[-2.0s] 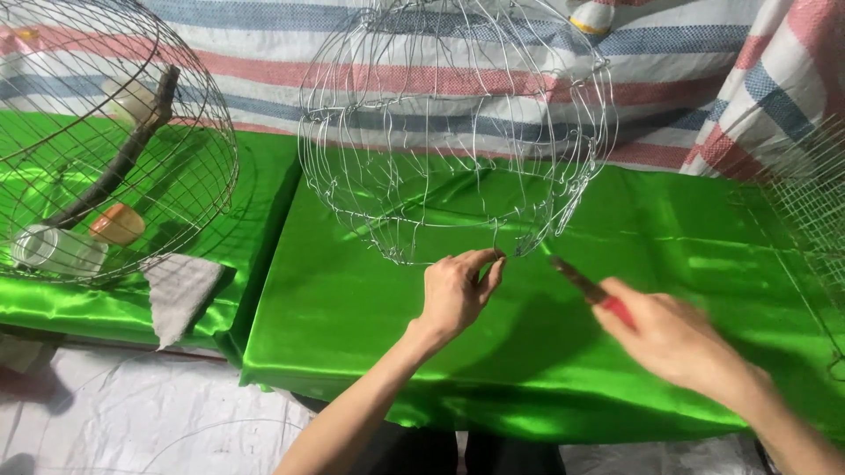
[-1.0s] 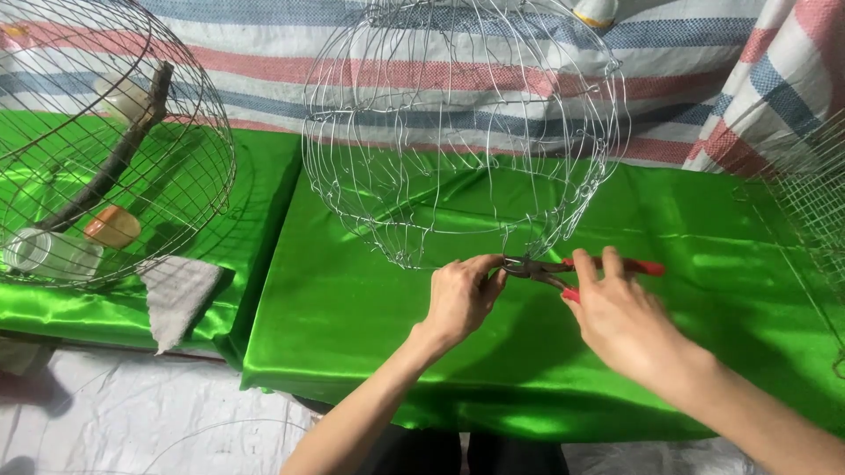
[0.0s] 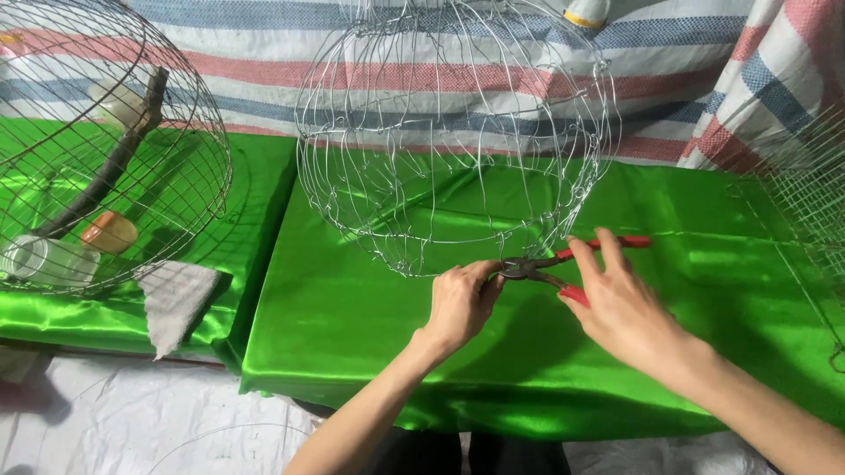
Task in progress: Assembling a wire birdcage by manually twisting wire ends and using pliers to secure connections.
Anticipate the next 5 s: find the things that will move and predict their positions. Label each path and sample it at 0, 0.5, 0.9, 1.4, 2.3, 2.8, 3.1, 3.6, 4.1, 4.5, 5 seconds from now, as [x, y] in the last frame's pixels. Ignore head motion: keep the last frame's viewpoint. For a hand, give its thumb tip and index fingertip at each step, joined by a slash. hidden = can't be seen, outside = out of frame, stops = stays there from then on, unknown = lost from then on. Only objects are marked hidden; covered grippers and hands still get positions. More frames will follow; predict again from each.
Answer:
right hand: [571, 309]/[574, 251] [572, 304]/[574, 253] [573, 293]/[574, 252] [576, 305]/[577, 254] [574, 287]/[577, 258] [579, 291]/[577, 263] [581, 291]/[577, 262] [576, 299]/[576, 259] [575, 298]/[574, 252] [569, 290]/[569, 259] [568, 285]/[567, 258]

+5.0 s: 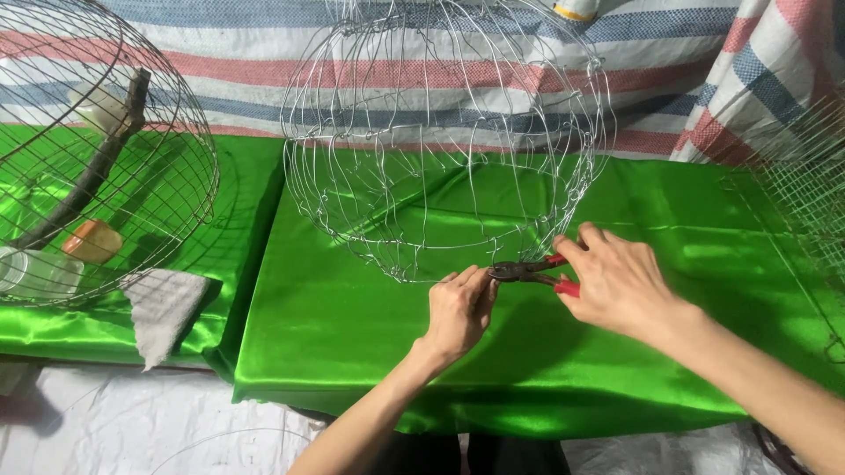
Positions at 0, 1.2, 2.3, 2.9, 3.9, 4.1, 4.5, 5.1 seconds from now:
silver wire birdcage frame: [449, 137] [439, 129] [446, 132] [443, 124] [444, 143] [450, 145] [456, 148] [484, 152]
red-handled pliers: [547, 272] [572, 282] [538, 287] [543, 294] [581, 300] stops
left hand: [491, 280]/[496, 283] [495, 264]/[496, 259] [482, 277]/[502, 249] [487, 260]/[501, 248] [494, 280]/[488, 281] [500, 284]/[495, 282] [496, 329]/[492, 303] outside
right hand: [564, 284]/[562, 256] [578, 305]/[575, 279] [541, 308]/[542, 280] [549, 320]/[552, 279] [511, 280]/[495, 269] [508, 273]/[485, 270] [505, 287]/[486, 291] [515, 297]/[504, 299]

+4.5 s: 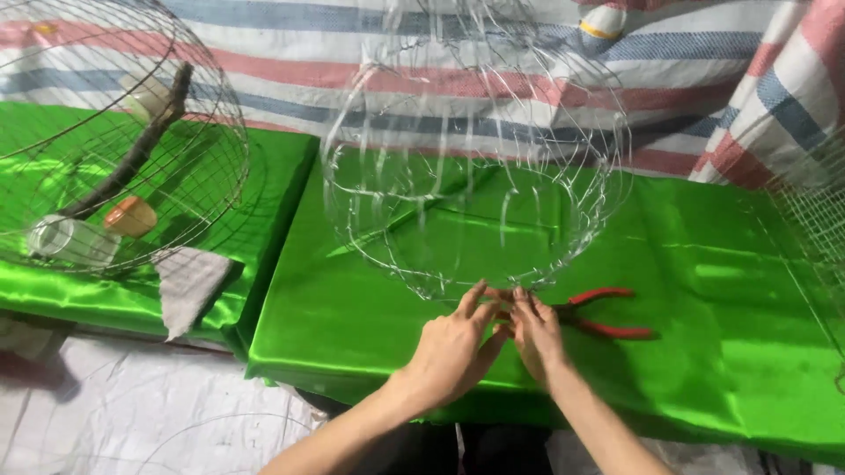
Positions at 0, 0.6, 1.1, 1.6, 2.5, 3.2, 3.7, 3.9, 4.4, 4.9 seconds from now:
silver wire birdcage frame: [475, 156] [503, 162] [512, 163] [499, 159] [478, 156] [461, 125] [459, 116] [456, 112] [458, 113] [462, 126]
left hand: [503, 332]/[501, 307] outside [307, 173]/[328, 202] [533, 288]/[532, 278] [501, 202]/[528, 177] [481, 126]/[497, 122] [484, 92]/[495, 92] [479, 90]/[493, 88] [459, 110]/[498, 92] [461, 160]/[496, 117]
right hand: [515, 294]/[496, 297] [524, 306]/[513, 308] [527, 301]/[510, 306] [527, 301]/[516, 304] [515, 297]/[504, 294] [496, 273]/[488, 253] [499, 249]/[489, 244] [504, 249]/[494, 240] [513, 249]/[497, 239] [497, 271]/[478, 269]

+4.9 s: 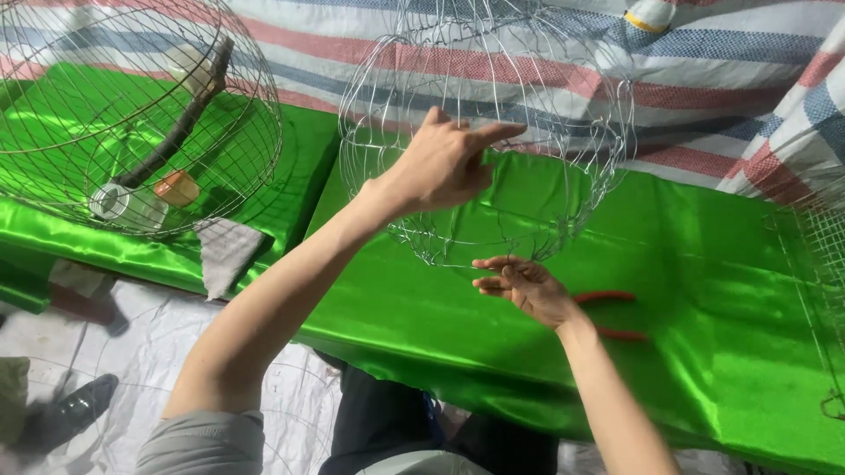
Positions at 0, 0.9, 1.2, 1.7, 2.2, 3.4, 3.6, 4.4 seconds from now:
left hand: [480, 167]/[518, 128] [488, 234]/[494, 211] [497, 221]/[501, 202] [493, 227]/[506, 204] [501, 229]/[504, 231] [512, 242]/[507, 243] stops
right hand: [506, 268]/[488, 264] [498, 250]/[486, 241] [499, 250]/[485, 242] [502, 260]/[488, 253] [501, 262]/[490, 252] [510, 248]/[510, 259] [515, 247]/[513, 256] [513, 239]/[512, 258]

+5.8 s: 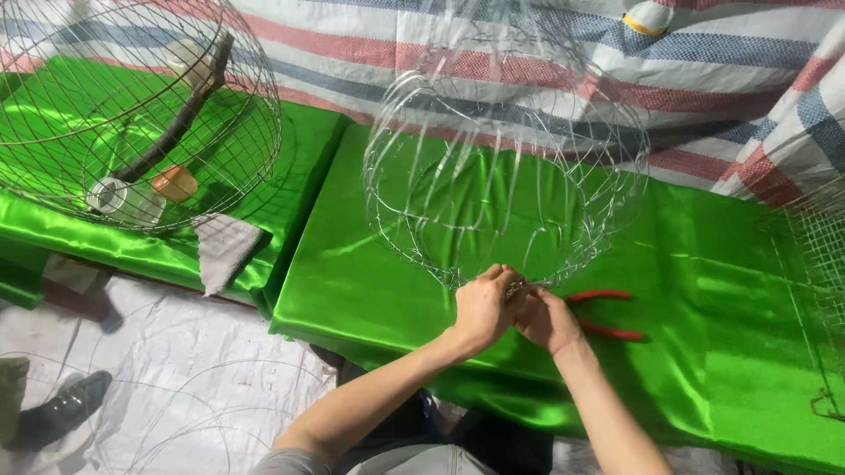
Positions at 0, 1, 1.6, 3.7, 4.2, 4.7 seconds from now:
silver wire birdcage frame: [507, 148] [521, 162] [509, 155] hidden hidden [567, 124]
left hand: [524, 288]/[519, 283] [479, 346]/[489, 307] [357, 194]/[365, 191] [375, 161]/[359, 136] [384, 137]/[355, 132] [351, 123]/[368, 108]
right hand: [525, 279]/[521, 284] [711, 207]/[714, 168] [560, 85]/[620, 19] unknown

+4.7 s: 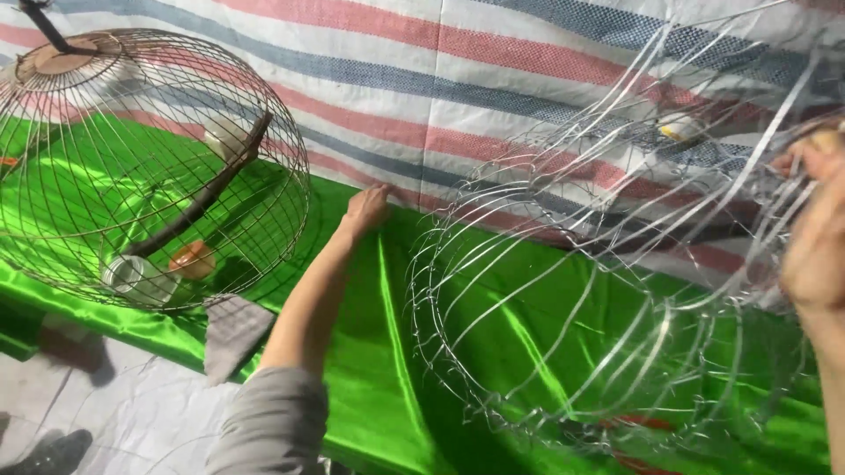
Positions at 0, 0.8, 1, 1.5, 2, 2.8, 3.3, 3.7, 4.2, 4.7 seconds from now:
silver wire birdcage frame: [621, 257] [582, 290] [560, 294] [555, 292] [551, 283] [550, 270] [553, 268] [550, 264] [552, 257] [549, 245]
left hand: [378, 203]/[396, 188] [343, 349]/[336, 311] [364, 331]/[364, 293] [404, 306]/[407, 267] [370, 274]/[390, 265] [397, 294]/[402, 275] [396, 274]/[414, 272] [403, 274]/[411, 269] [410, 278]/[419, 273] [404, 263]/[412, 258]
right hand: [833, 154]/[785, 174] [756, 173]/[779, 168] [733, 169]/[727, 175] [645, 201]/[732, 163] [777, 315]/[728, 299] [640, 334]/[623, 322] [635, 332]/[628, 320] [639, 338]/[634, 322] [622, 322]/[611, 315] [628, 315]/[616, 309]

